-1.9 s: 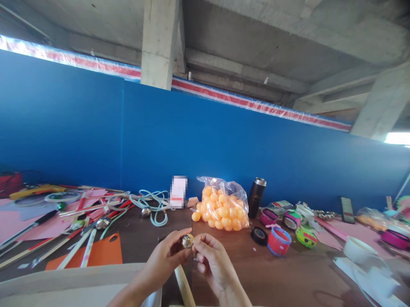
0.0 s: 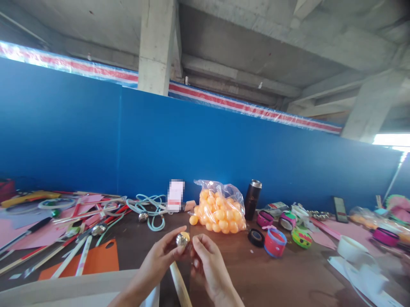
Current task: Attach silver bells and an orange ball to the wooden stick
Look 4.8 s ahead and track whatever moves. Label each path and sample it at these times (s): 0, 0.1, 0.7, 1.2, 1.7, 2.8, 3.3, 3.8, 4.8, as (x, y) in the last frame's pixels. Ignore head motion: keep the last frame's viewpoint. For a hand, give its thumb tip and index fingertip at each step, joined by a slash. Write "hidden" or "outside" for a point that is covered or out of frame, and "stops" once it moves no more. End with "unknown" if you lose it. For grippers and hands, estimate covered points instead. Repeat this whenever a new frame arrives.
orange ball with silver studs: (183, 239) (180, 235) (158, 224) (151, 230) (153, 230) (154, 229) (150, 229) stops
hammer with wooden handle: (179, 282) (179, 282) (170, 264) (180, 238) (177, 242) (179, 242) (177, 242) (175, 246) (173, 245)
left hand: (183, 245)/(186, 227) (179, 241)/(182, 224) (162, 226)/(159, 219) (156, 228)/(153, 225) stops
right hand: (195, 238)/(193, 249) (191, 245)/(192, 256) (180, 289)/(179, 280) (183, 265)/(182, 253) (186, 273)/(180, 257) (188, 273)/(182, 258) (187, 272)/(182, 259) (186, 275)/(180, 260) (186, 273)/(180, 262)

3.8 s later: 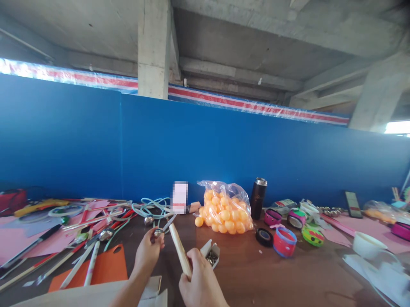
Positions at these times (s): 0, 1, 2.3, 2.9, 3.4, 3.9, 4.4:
right hand: (193, 278)/(186, 264) (193, 276)/(186, 265) (191, 276)/(186, 265) (192, 269)/(187, 258) (192, 276)/(186, 262) stops

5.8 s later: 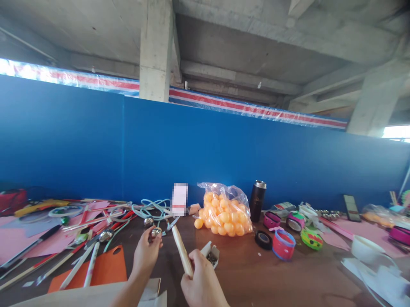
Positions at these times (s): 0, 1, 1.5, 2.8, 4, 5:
orange ball with silver studs: (156, 233) (162, 231) (163, 234) (165, 234) (180, 241) (187, 249)
hammer with wooden handle: (182, 251) (180, 284) stops
left hand: (160, 232)/(157, 228) (165, 231)/(162, 226) (167, 233)/(164, 228) (169, 234)/(167, 228) (179, 241)/(183, 232) (190, 256)/(191, 238)
right hand: (195, 278)/(188, 267) (212, 251)/(210, 260) (212, 259)/(208, 260) unknown

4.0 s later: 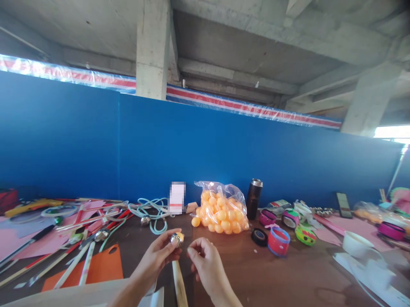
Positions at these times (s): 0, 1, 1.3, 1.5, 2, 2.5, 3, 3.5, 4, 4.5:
orange ball with silver studs: (177, 240) (184, 247) (184, 247) (184, 247) (185, 248) (184, 249) (184, 251) (185, 253) (178, 240) (164, 234)
hammer with wooden handle: (179, 280) (179, 280) (179, 280) (179, 280) (179, 280) (179, 280) (179, 280) (179, 280) (179, 280) (174, 269)
left hand: (176, 239)/(180, 230) (187, 254)/(189, 236) (187, 254)/(190, 239) (187, 255)/(190, 239) (187, 256)/(190, 239) (187, 256)/(190, 239) (188, 259)/(192, 243) (188, 261)/(193, 245) (179, 243)/(179, 232) (169, 234)/(167, 228)
right hand: (190, 248)/(190, 251) (192, 244)/(192, 249) (193, 246)/(194, 251) (193, 247)/(194, 253) (193, 249)/(195, 252) (191, 249)/(194, 252) (190, 250)/(193, 251) (189, 251)/(192, 250) (186, 252)/(187, 256) (184, 288)/(184, 273)

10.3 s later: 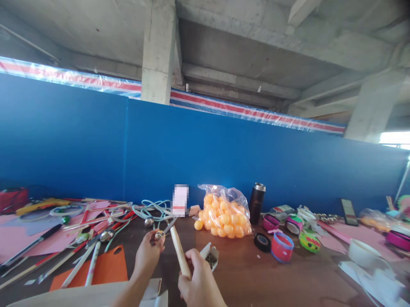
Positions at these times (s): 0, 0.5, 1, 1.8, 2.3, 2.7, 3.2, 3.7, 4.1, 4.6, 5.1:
left hand: (164, 236)/(159, 231) (165, 236)/(160, 231) (164, 237)/(160, 233) (165, 231)/(161, 229) (168, 233)/(164, 231) (169, 234)/(166, 232) (170, 239)/(169, 234) stops

